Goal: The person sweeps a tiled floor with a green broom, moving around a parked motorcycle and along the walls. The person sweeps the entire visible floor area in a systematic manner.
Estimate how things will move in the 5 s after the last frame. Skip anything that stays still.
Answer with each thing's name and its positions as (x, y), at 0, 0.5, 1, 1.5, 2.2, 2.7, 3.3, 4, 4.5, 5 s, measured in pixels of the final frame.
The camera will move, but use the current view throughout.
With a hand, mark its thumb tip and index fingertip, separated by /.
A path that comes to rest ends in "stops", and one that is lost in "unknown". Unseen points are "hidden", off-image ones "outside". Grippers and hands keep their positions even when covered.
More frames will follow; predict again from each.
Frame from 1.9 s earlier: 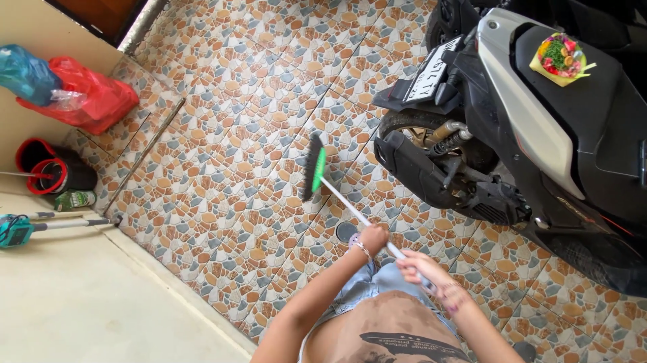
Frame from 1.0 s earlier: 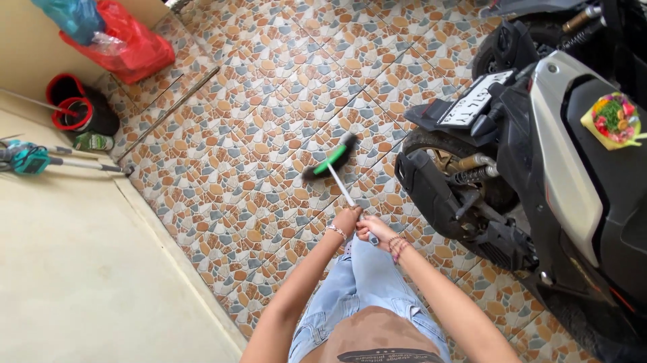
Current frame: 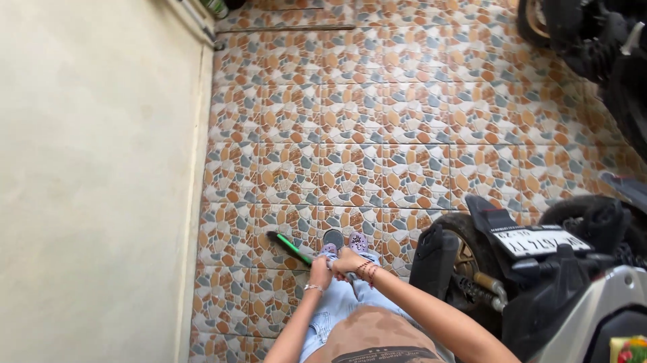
green broom with black bristles and gray handle: (294, 250) (354, 172) (283, 245) (313, 185) (229, 255) (251, 204) (191, 246) (228, 202) (161, 240) (186, 213)
left hand: (331, 268)/(331, 263) (376, 231)/(378, 225) (338, 263)/(338, 261) (353, 218)/(357, 220) (292, 268)/(289, 263) (306, 230)/(307, 230) (263, 258)/(262, 255) (282, 222)/(282, 222) (230, 254)/(221, 245) (248, 217)/(241, 207)
right hand: (335, 273)/(336, 276) (366, 253)/(373, 253) (343, 274)/(350, 277) (355, 234)/(358, 229) (284, 272)/(289, 270) (295, 234)/(304, 231) (243, 268)/(244, 273) (263, 236)/(266, 240) (220, 266)/(228, 267) (231, 211)/(239, 213)

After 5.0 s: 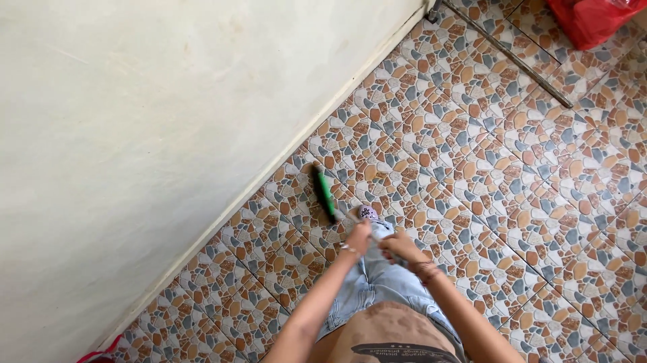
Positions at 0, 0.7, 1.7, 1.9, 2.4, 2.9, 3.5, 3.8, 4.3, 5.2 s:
green broom with black bristles and gray handle: (327, 195) (334, 173) (348, 134) (307, 143) (300, 163) (408, 138) (318, 150) (351, 129) (438, 134) (414, 96)
left hand: (369, 238)/(369, 224) (377, 228)/(377, 218) (353, 193)/(353, 194) (336, 207)/(334, 207) (339, 216)/(336, 212) (397, 196)/(393, 195) (340, 192)/(342, 184) (377, 185)/(377, 185) (426, 189)/(428, 187) (403, 141)/(402, 145)
right hand: (379, 244)/(379, 245) (386, 242)/(390, 250) (332, 203)/(329, 211) (323, 214)/(318, 226) (336, 214)/(338, 215) (368, 199)/(368, 209) (336, 191)/(339, 195) (383, 179)/(384, 183) (421, 195)/(422, 200) (388, 140)/(387, 151)

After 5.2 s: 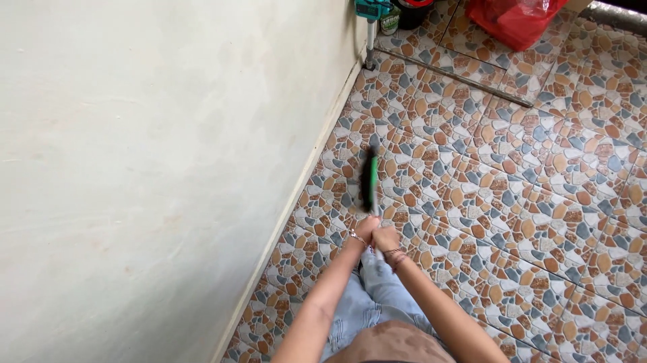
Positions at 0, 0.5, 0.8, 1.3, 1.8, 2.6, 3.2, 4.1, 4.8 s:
green broom with black bristles and gray handle: (372, 182) (340, 209) (373, 210) (431, 196) (327, 202) (358, 140) (387, 152) (415, 141) (391, 113)
left hand: (379, 220)/(379, 222) (372, 257)/(372, 247) (403, 254)/(400, 255) (432, 254)/(435, 249) (359, 228)/(359, 226) (362, 195)/(363, 192) (377, 192)/(379, 198) (388, 182)/(393, 181) (396, 166)/(399, 167)
right hand: (360, 244)/(363, 255) (373, 263)/(372, 268) (402, 261)/(403, 265) (422, 257)/(423, 261) (360, 227)/(363, 233) (352, 192)/(348, 197) (355, 186)/(356, 190) (376, 179)/(374, 181) (393, 161)/(393, 166)

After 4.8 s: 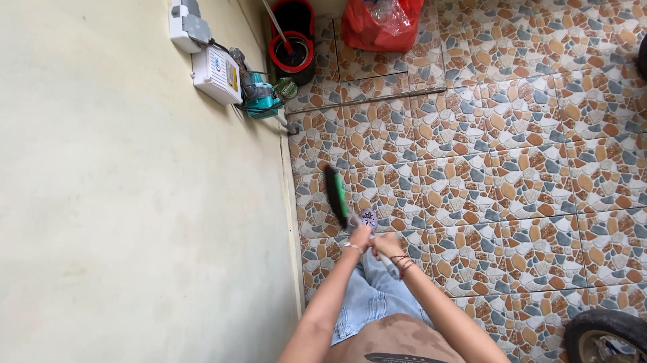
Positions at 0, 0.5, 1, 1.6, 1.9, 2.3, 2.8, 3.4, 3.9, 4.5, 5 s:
green broom with black bristles and gray handle: (340, 196) (353, 152) (359, 164) (349, 142) (315, 159) (388, 126) (319, 94) (382, 95) (337, 89) (417, 75) (411, 44)
left hand: (373, 236)/(375, 234) (367, 216)/(374, 210) (378, 213)/(380, 215) (358, 201)/(368, 196) (352, 190)/(357, 186) (383, 180)/(387, 176) (336, 150)/(342, 146) (376, 147)/(380, 141) (342, 143)/(348, 140) (412, 130)/(420, 127) (400, 110)/(404, 109)
right hand: (369, 244)/(371, 249) (362, 224)/(362, 231) (379, 218)/(379, 223) (354, 207)/(352, 212) (343, 194)/(345, 199) (370, 181)/(365, 188) (334, 149)/(334, 154) (365, 143)/(359, 147) (335, 144)/(339, 149) (416, 116)/(414, 119) (404, 103)/(399, 105)

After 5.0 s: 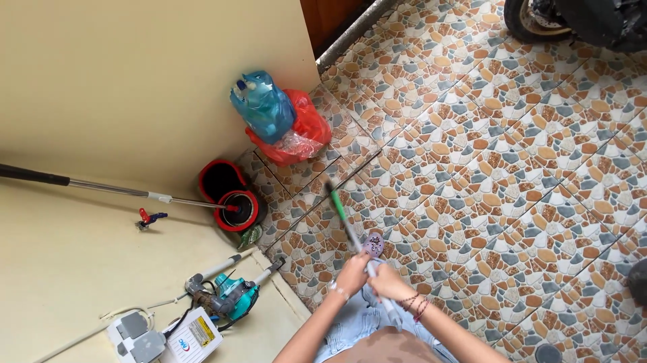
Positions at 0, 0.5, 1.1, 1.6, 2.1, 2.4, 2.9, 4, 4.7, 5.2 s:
green broom with black bristles and gray handle: (341, 211) (333, 232) (440, 179) (440, 310) (422, 199) (419, 233) (422, 325) outside outside outside
left hand: (369, 270)/(372, 270) (370, 262)/(369, 255) (423, 263)/(440, 247) (402, 348)/(417, 345) (379, 263)/(382, 261) (365, 316)/(361, 317) (365, 330)/(367, 329) outside outside outside
right hand: (370, 279)/(367, 281) (371, 263)/(373, 264) (425, 267)/(433, 263) (407, 339)/(412, 350) (375, 268)/(375, 267) (359, 339)/(365, 328) (363, 323)/(358, 322) outside outside outside

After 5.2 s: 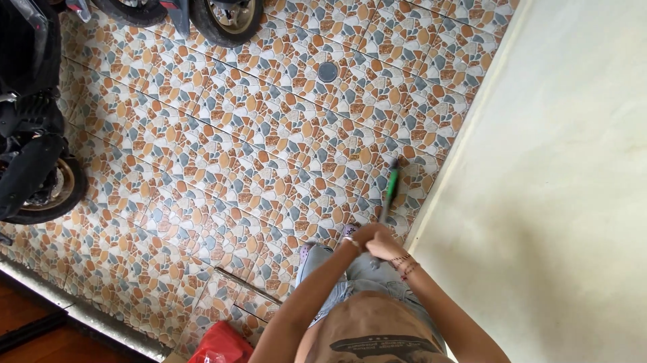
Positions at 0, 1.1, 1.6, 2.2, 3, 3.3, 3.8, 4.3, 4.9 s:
green broom with black bristles and gray handle: (390, 191) (428, 148) (324, 129) (456, 119) (340, 108) (427, 87) (409, 82) (398, 72) (447, 51)
left hand: (385, 225)/(384, 233) (418, 195)/(418, 194) (382, 188)/(378, 186) (447, 175)/(448, 172) (409, 174)/(406, 171) (458, 159)/(455, 157) (419, 136)/(421, 138) (453, 126)/(451, 126) (456, 107)/(460, 107)
right hand: (365, 248)/(368, 252) (395, 205)/(399, 202) (393, 177)/(392, 173) (420, 175)/(421, 182) (421, 169)/(421, 164) (458, 157)/(460, 154) (423, 143)/(422, 152) (482, 97)/(475, 103) (465, 102)/(464, 111)

